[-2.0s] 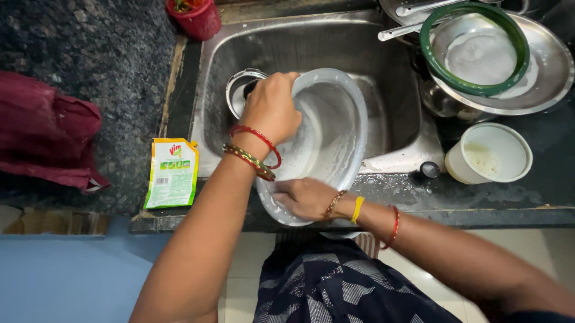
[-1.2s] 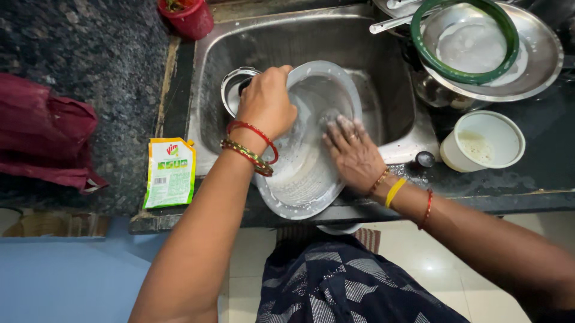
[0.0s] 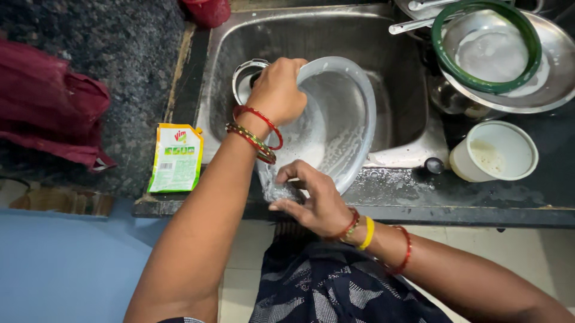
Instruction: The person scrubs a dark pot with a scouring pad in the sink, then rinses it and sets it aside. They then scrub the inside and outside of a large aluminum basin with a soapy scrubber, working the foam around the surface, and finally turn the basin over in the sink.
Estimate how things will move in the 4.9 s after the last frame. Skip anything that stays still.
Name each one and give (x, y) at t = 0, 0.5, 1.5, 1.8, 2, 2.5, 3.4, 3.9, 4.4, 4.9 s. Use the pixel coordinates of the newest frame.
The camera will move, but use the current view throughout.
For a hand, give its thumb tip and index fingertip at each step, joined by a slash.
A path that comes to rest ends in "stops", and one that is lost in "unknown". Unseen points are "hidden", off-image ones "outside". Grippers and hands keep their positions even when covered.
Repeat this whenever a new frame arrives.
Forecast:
steel wool scrubber: (285, 191) (320, 202) (334, 152) (323, 161) (318, 162) (296, 173) (295, 112) (291, 151) (303, 92) (330, 179)
left hand: (292, 91)/(308, 66) (296, 90)/(313, 69) (304, 94)/(322, 72) (292, 92)/(310, 67) (296, 92)/(315, 69) (291, 86)/(309, 62) (268, 86)/(286, 59) (267, 87)/(286, 62) (277, 89)/(296, 65) (283, 92)/(293, 62)
right hand: (282, 213)/(289, 193) (314, 216)/(319, 203) (334, 156)/(331, 148) (323, 170)/(327, 169) (314, 170)/(306, 150) (310, 180)/(306, 170) (298, 137)/(283, 108) (310, 171)/(286, 139) (311, 115)/(296, 90) (325, 182)/(328, 177)

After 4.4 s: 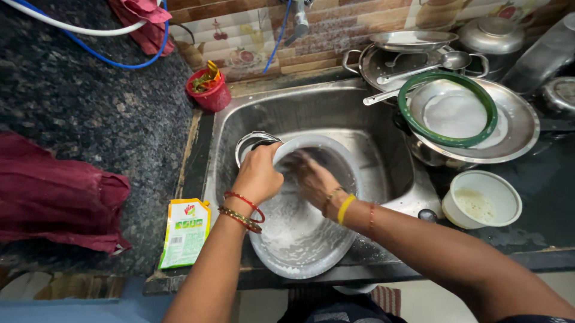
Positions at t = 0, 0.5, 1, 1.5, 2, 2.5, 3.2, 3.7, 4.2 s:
large aluminum basin: (304, 206) (307, 208) (309, 210) (300, 207) (314, 212) (305, 210) (315, 200) (309, 211) (309, 204)
steel wool scrubber: (295, 164) (327, 242) (286, 155) (346, 185) (294, 146) (356, 202) (345, 143) (293, 147) (344, 167)
left hand: (270, 170)/(284, 149) (276, 171)/(282, 146) (278, 173)/(279, 149) (259, 176)/(267, 153) (280, 175)/(284, 148) (266, 179)/(275, 154) (277, 226)/(262, 202) (258, 199)/(262, 173) (259, 190)/(261, 165)
right hand: (304, 183)/(289, 163) (323, 246)/(325, 240) (291, 160)/(283, 136) (335, 188)/(350, 185) (298, 155)/(297, 130) (338, 207)/(353, 201) (337, 155)/(348, 141) (289, 160)/(291, 141) (335, 173)/(351, 159)

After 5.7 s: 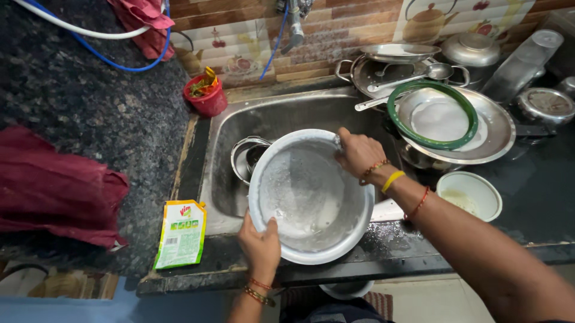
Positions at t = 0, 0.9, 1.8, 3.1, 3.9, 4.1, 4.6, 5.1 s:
large aluminum basin: (312, 196) (307, 203) (307, 198) (306, 194) (315, 196) (315, 197) (322, 195) (316, 180)
steel wool scrubber: (339, 144) (347, 175) (342, 166) (358, 194) (299, 175) (284, 170) (300, 235) hidden
left hand: (274, 218)/(261, 202) (260, 193)/(262, 165) (260, 189)/(260, 165) (261, 195)/(260, 167) (269, 199)/(266, 170) (267, 200)/(265, 171) (278, 196)/(279, 157) (314, 146)/(295, 126)
right hand: (337, 155)/(343, 140) (342, 183)/(353, 169) (337, 178)/(348, 162) (343, 198)/(363, 190) (285, 236)/(276, 229) (290, 196)/(273, 179) (302, 239)/(306, 240) (305, 211)/(299, 182)

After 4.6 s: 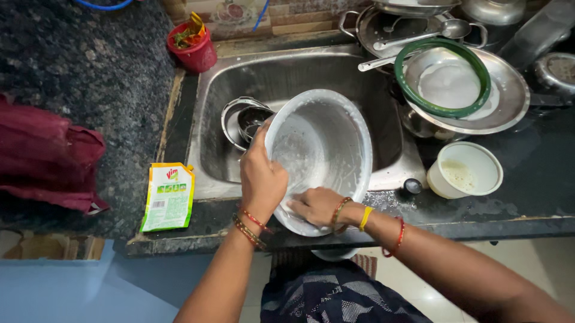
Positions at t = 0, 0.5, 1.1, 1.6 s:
large aluminum basin: (317, 162) (312, 146) (314, 110) (306, 140)
left hand: (269, 162)/(271, 119) (311, 106)/(290, 83) (240, 119)/(259, 118) (250, 132)/(260, 136)
right hand: (293, 207)/(297, 207) (298, 179)/(292, 147) (372, 92)/(359, 98) (361, 121)/(336, 126)

